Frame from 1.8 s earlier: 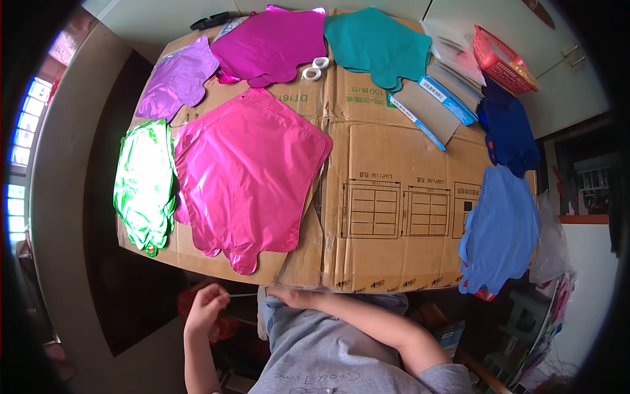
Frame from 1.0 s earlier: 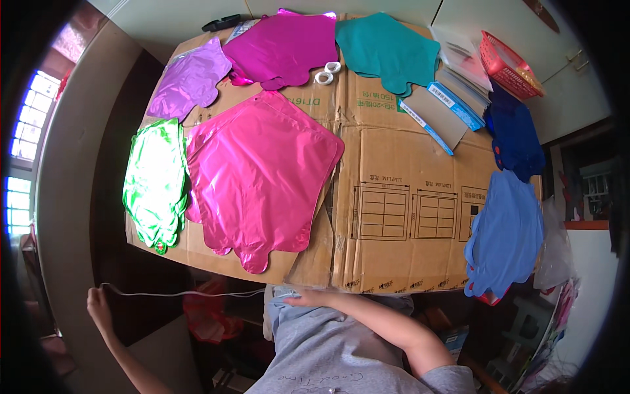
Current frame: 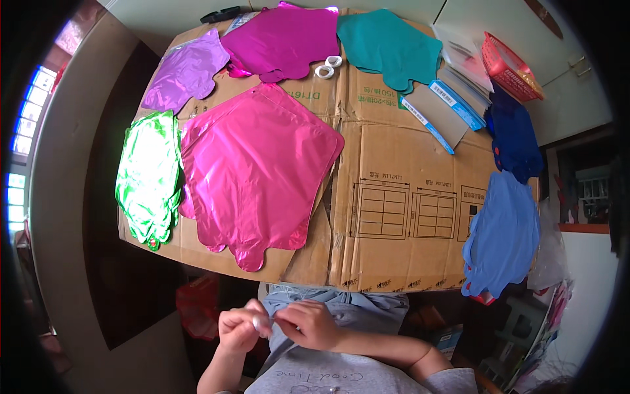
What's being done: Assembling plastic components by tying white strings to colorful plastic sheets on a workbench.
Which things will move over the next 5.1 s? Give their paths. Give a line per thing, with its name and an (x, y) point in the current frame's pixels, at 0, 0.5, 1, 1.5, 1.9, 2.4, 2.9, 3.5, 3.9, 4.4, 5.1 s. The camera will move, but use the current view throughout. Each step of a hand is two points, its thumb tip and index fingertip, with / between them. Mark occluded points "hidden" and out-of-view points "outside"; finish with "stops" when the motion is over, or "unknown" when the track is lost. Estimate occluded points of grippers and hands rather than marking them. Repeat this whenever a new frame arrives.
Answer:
white ribbon: (260, 323) (269, 325) (270, 325) (252, 342) (227, 285) (257, 326) (250, 304) (250, 306) (264, 309) (286, 313) (315, 270)
left hand: (259, 322)/(266, 322) (259, 325)/(267, 322) (259, 320)/(266, 318) (237, 342)/(246, 350) (225, 297)/(230, 293) (247, 328)/(254, 325) (245, 321)/(255, 317) (243, 310)/(252, 310) (266, 320)/(274, 311) (284, 319)/(286, 313) (312, 278)/(304, 257)
right hand: (281, 323)/(281, 319) (281, 318)/(281, 314) (278, 329)/(277, 325) (286, 301)/(284, 300) (284, 334)/(279, 331) (282, 327)/(276, 324) (275, 324)/(271, 323) (285, 309)/(278, 305) (284, 323)/(264, 315) (295, 315)/(289, 304) (326, 267)/(321, 258)

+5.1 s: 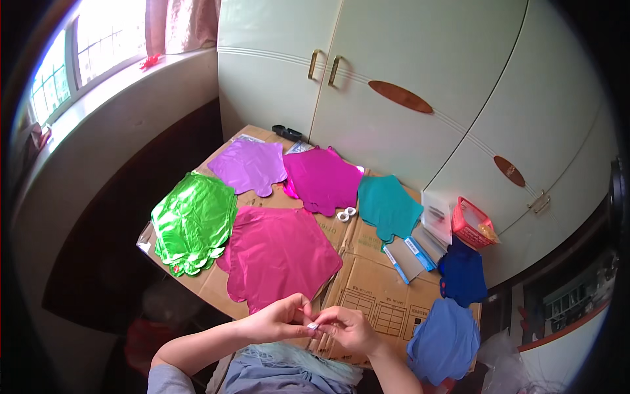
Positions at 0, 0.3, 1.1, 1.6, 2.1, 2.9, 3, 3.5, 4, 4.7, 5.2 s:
white ribbon: (312, 326) (320, 287) (331, 234) (320, 267) (323, 276) (319, 268) (321, 265) (351, 219) stops
left hand: (311, 328)/(309, 316) (314, 286)/(309, 272) (294, 274)/(292, 262) (319, 270)/(322, 271) (323, 282)/(327, 278) (320, 274)/(320, 271) (318, 266)/(318, 262) (289, 274)/(292, 269) (259, 357)/(265, 352) (227, 336)/(227, 331) (220, 329)/(219, 315)
right hand: (318, 327)/(317, 321) (329, 287)/(329, 282) (338, 234)/(340, 233) (328, 266)/(328, 264) (330, 264)/(330, 261) (328, 269)/(321, 260) (329, 261)/(323, 253) (353, 217)/(355, 218) (359, 263)/(353, 259) (310, 373)/(312, 370) (301, 366)/(304, 360)

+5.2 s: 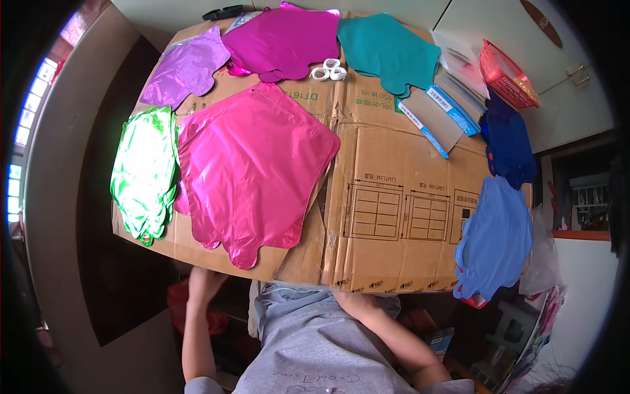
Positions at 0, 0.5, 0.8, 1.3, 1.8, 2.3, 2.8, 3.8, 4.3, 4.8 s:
white ribbon: hidden hidden (302, 303) (308, 343) (219, 336) (122, 304) (297, 306) (308, 336) (296, 334) (245, 301)
left hand: (231, 271)/(224, 254) (322, 307)/(323, 293) (265, 273)/(267, 253) (300, 359)/(308, 342) (233, 368)/(230, 353) (39, 275)/(44, 288) (279, 364)/(283, 359) (294, 339)/(299, 339) (284, 337)/(291, 333) (248, 314)/(257, 306)
right hand: (331, 285)/(334, 276) (329, 302)/(330, 294) (342, 337)/(339, 329) (324, 349)/(318, 339) (277, 346)/(273, 337) (307, 319)/(306, 314) (284, 356)/(273, 339) (309, 326)/(308, 322) (302, 335)/(301, 332) (271, 314)/(270, 309)

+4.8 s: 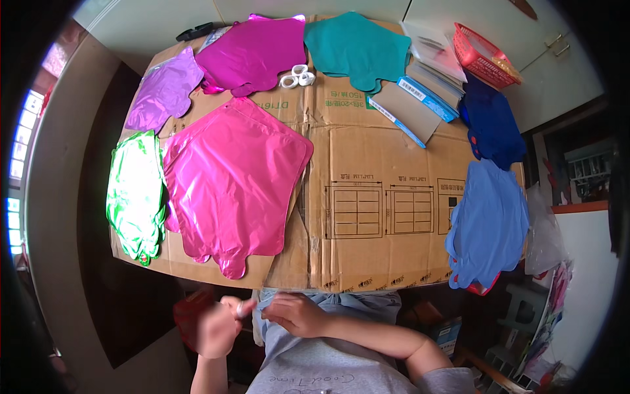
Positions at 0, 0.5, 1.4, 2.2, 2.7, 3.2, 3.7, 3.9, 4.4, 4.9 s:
white ribbon: (241, 309) (208, 309) (160, 306) (92, 312) (81, 315) hidden hidden hidden (529, 319) (375, 34)
left hand: (245, 321)/(253, 313) (235, 306)/(239, 310) (88, 323)/(93, 329) unknown
right hand: (269, 320)/(267, 315) (251, 309)/(248, 306) (258, 291)/(258, 292) (180, 306)/(181, 306) unknown

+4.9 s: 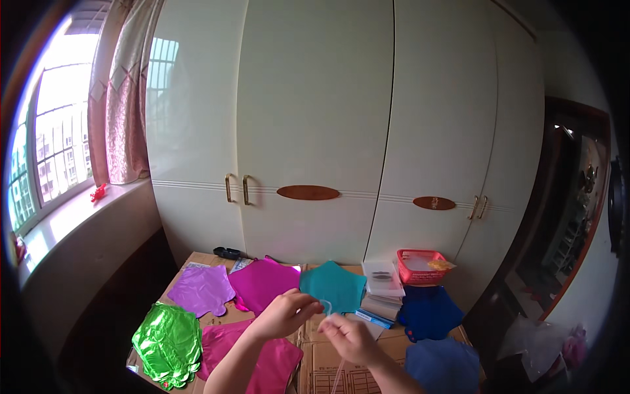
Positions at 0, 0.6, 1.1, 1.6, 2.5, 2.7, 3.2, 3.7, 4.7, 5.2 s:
white ribbon: (326, 309) (313, 307) (310, 295) (308, 306) (307, 302) (317, 332) (311, 302) (309, 308) (308, 303) (305, 305)
left hand: (318, 306)/(318, 308) (305, 304)/(315, 311) (309, 307)/(317, 302) (308, 312)/(316, 307) (303, 316)/(312, 312) (308, 327)/(317, 326) (309, 315)/(320, 311) (308, 315)/(318, 312) (306, 313)/(316, 309) (302, 314)/(314, 307)
right hand: (324, 325)/(319, 330) (331, 301)/(329, 303) (324, 313)/(322, 313) (318, 316)/(317, 316) (316, 321)/(316, 320) (325, 319)/(324, 319) (318, 319)/(317, 316) (319, 319)/(319, 316) (318, 319)/(319, 317) (316, 322)/(314, 320)

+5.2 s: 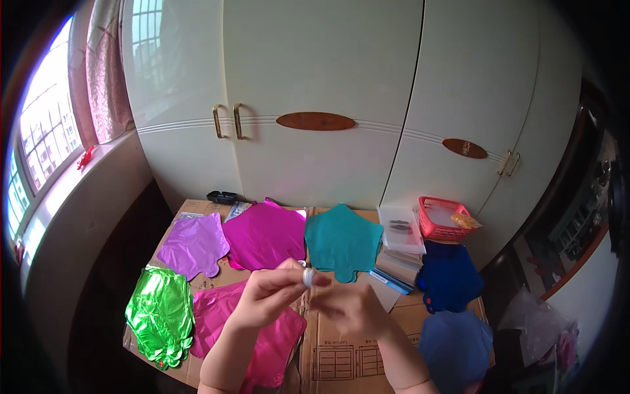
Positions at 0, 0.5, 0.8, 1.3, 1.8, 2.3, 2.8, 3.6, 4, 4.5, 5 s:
white ribbon: (308, 277) (320, 292) (312, 269) (319, 275) (316, 287) (311, 289) (305, 287) (312, 281) (310, 274) (300, 276) (295, 283)
left hand: (304, 290)/(320, 282) (310, 294)/(322, 294) (306, 277)/(318, 267) (316, 285)/(321, 277) (314, 297)/(319, 292) (310, 300)/(311, 296) (306, 295)/(303, 276) (313, 282)/(313, 277) (305, 274)/(304, 267) (294, 290)/(300, 284) (281, 325)/(287, 308)
right hand: (322, 301)/(320, 298) (330, 287)/(329, 282) (323, 278)/(319, 269) (325, 283)/(329, 272) (318, 293)/(320, 280) (311, 292)/(313, 282) (310, 287)/(309, 275) (318, 279)/(314, 275) (314, 277)/(313, 273) (310, 275)/(305, 273) (342, 344)/(340, 336)

